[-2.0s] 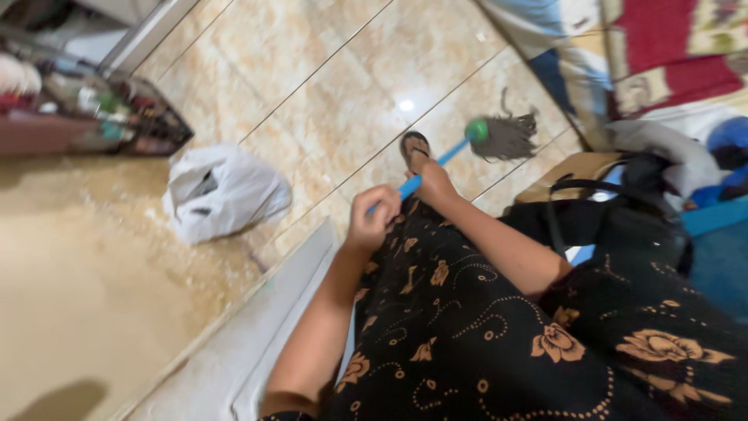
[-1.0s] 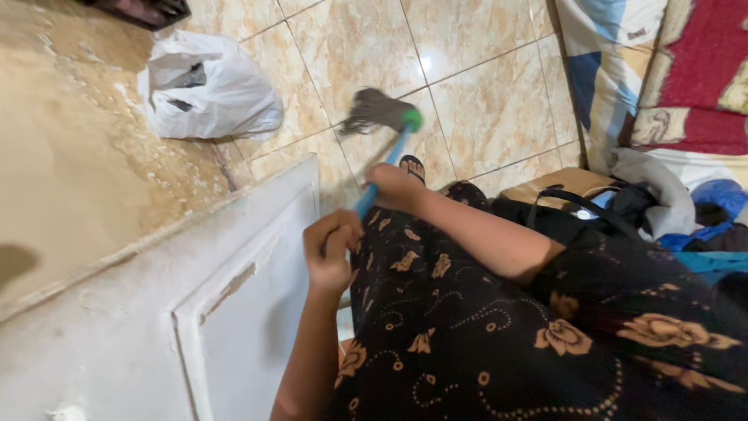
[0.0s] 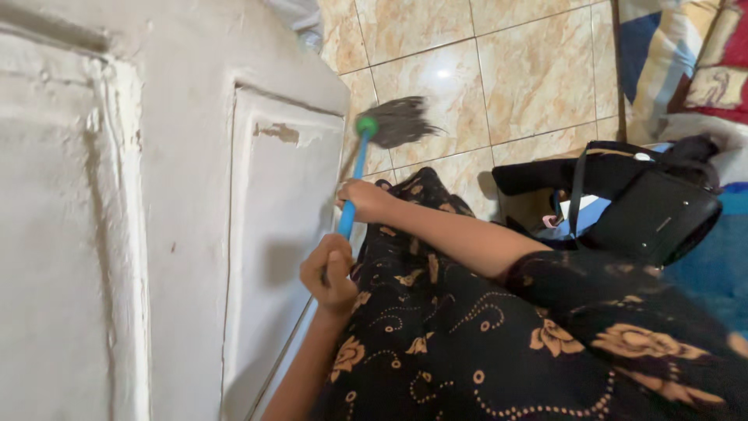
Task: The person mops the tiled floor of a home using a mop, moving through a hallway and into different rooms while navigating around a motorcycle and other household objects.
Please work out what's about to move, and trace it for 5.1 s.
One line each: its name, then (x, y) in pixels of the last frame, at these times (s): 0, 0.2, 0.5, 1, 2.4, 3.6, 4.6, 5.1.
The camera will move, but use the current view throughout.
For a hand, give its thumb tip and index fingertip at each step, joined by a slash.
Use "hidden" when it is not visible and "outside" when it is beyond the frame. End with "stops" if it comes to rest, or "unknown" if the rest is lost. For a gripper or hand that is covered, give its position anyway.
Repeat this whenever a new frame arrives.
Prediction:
string mop with blue handle: (363, 150) (367, 164) (450, 179) (506, 213) (495, 300) (501, 283) (383, 374) (479, 386)
left hand: (333, 249)/(344, 265) (350, 245)/(352, 262) (390, 231)/(383, 247) (466, 264)/(460, 281) (470, 392)/(466, 388) (475, 338)/(467, 346) outside outside
right hand: (339, 207)/(350, 205) (341, 207)/(348, 208) (396, 206)/(407, 206) (457, 227)/(466, 228) (457, 296)/(464, 295) (463, 272)/(468, 268) (387, 370)/(391, 362) (451, 371)/(455, 368)

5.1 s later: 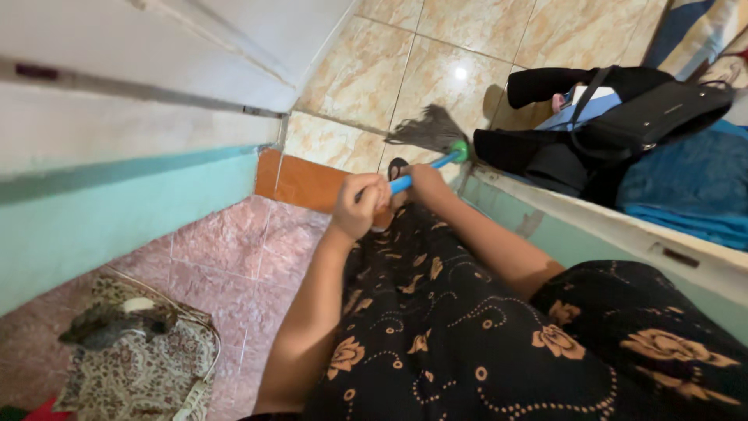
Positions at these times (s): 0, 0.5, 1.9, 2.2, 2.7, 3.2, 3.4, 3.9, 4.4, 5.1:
string mop with blue handle: (444, 160) (356, 225) (397, 306) (298, 351) outside outside outside (266, 352) outside outside
left hand: (379, 184)/(375, 202) (302, 304)/(303, 316) (339, 341)/(349, 352) outside outside outside outside (273, 409)/(283, 405) outside outside
right hand: (401, 183)/(406, 184) (349, 246)/(349, 241) (375, 297)/(386, 290) (319, 342)/(320, 334) outside outside outside (285, 330)/(290, 330) (277, 388)/(279, 391) outside

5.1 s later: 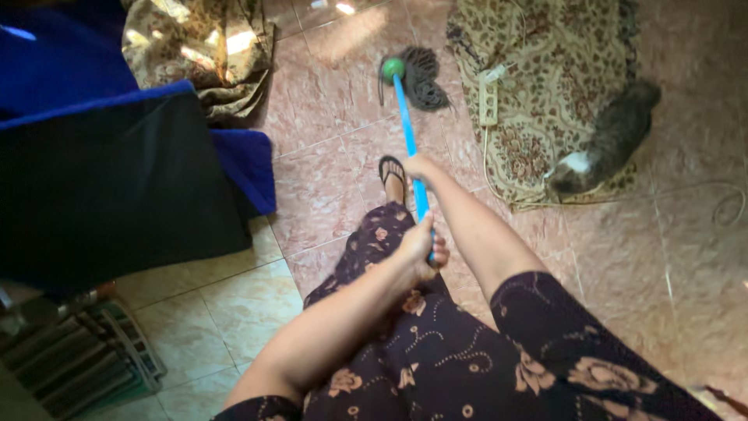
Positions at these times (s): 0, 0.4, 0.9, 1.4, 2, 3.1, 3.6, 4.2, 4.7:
string mop with blue handle: (406, 120) (417, 15) (392, 26) (355, 160) outside outside (290, 186) (296, 128) (279, 186)
left hand: (429, 213)/(433, 232) (445, 94)/(451, 111) (403, 128)/(408, 144) (349, 276)/(358, 299) (382, 68)/(395, 82) (317, 57)/(333, 63) (270, 307)/(278, 322) (308, 232)/(320, 246) (289, 341)/(298, 351)
right hand: (406, 170)/(403, 173) (419, 72)/(419, 77) (392, 100)/(395, 107) (347, 223)/(350, 225) (373, 51)/(375, 52) (313, 53)/(318, 55) (290, 253)/(292, 255) (317, 180)/(323, 191) (297, 275)/(300, 272)

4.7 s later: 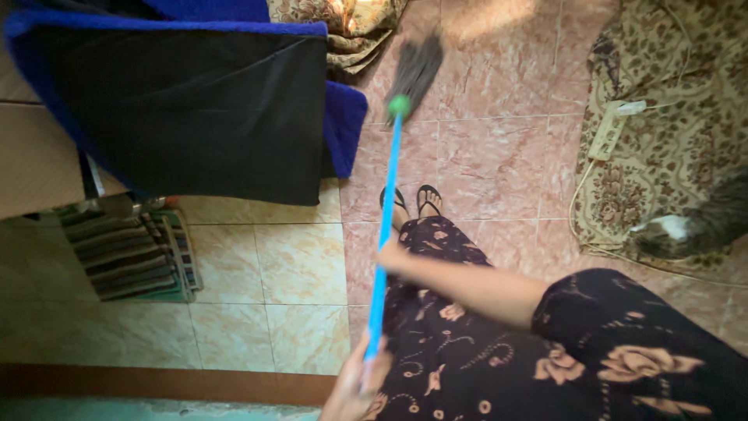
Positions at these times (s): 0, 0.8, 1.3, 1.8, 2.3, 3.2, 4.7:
string mop with blue handle: (393, 164) (436, 132) (470, 163) (488, 325) (472, 365) (377, 299) outside
left hand: (373, 325)/(383, 339) (384, 206)/(386, 190) (448, 142)/(431, 166) (503, 279)/(472, 286) (423, 378)/(407, 392) (284, 262)/(261, 278) outside
right hand: (375, 252)/(379, 250) (406, 143)/(402, 154) (425, 140)/(427, 141) (457, 266)/(457, 268) (419, 320)/(422, 324) (335, 243)/(336, 246) outside

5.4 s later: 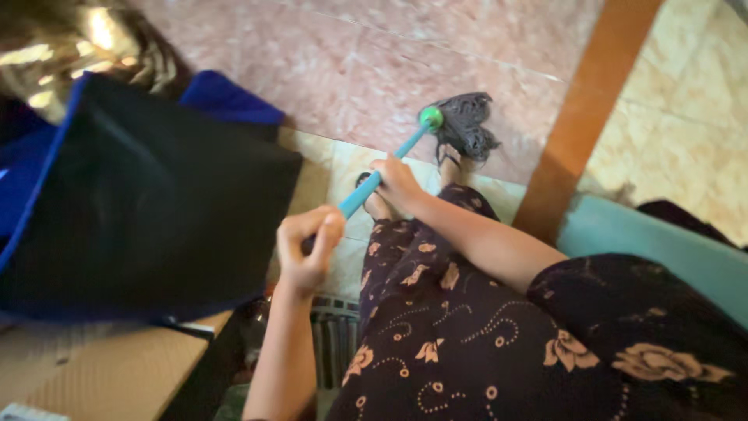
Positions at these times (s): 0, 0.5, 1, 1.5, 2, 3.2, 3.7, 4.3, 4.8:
string mop with blue handle: (411, 141) (274, 181) (455, 224) (575, 285) (471, 289) (477, 347) (549, 351) (394, 399) outside
left hand: (333, 220)/(333, 243) (219, 276)/(241, 291) (384, 266)/(384, 296) (551, 314)/(546, 319) (386, 362)/(391, 378) outside outside outside outside
right hand: (375, 180)/(373, 176) (283, 213)/(276, 213) (405, 223)/(408, 224) (525, 271)/(529, 272) (431, 290)/(434, 289) (433, 336)/(437, 335) (512, 336)/(514, 338) (387, 379)/(388, 377) (323, 391)/(320, 390)

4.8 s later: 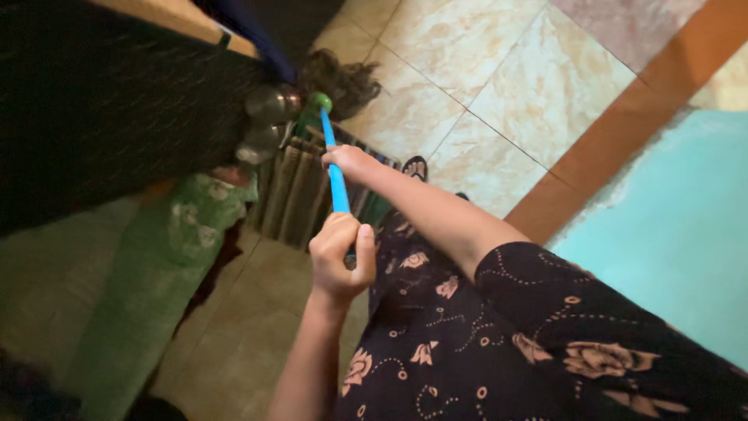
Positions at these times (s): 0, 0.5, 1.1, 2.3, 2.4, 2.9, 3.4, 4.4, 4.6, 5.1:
string mop with blue handle: (328, 132) (481, 195) (583, 294) (459, 327) (475, 340) (494, 361) (379, 346) (428, 417) outside (320, 409)
left hand: (370, 226)/(365, 244) (493, 304)/(474, 315) (559, 340)/(539, 337) outside outside outside outside outside outside outside
right hand: (335, 173)/(332, 171) (430, 208)/(432, 211) (528, 277)/(526, 277) (416, 305)/(417, 299) (429, 315)/(430, 311) (458, 331)/(456, 325) (357, 317)/(355, 313) (410, 372)/(409, 368) (412, 378)/(412, 375) (315, 372)/(318, 366)

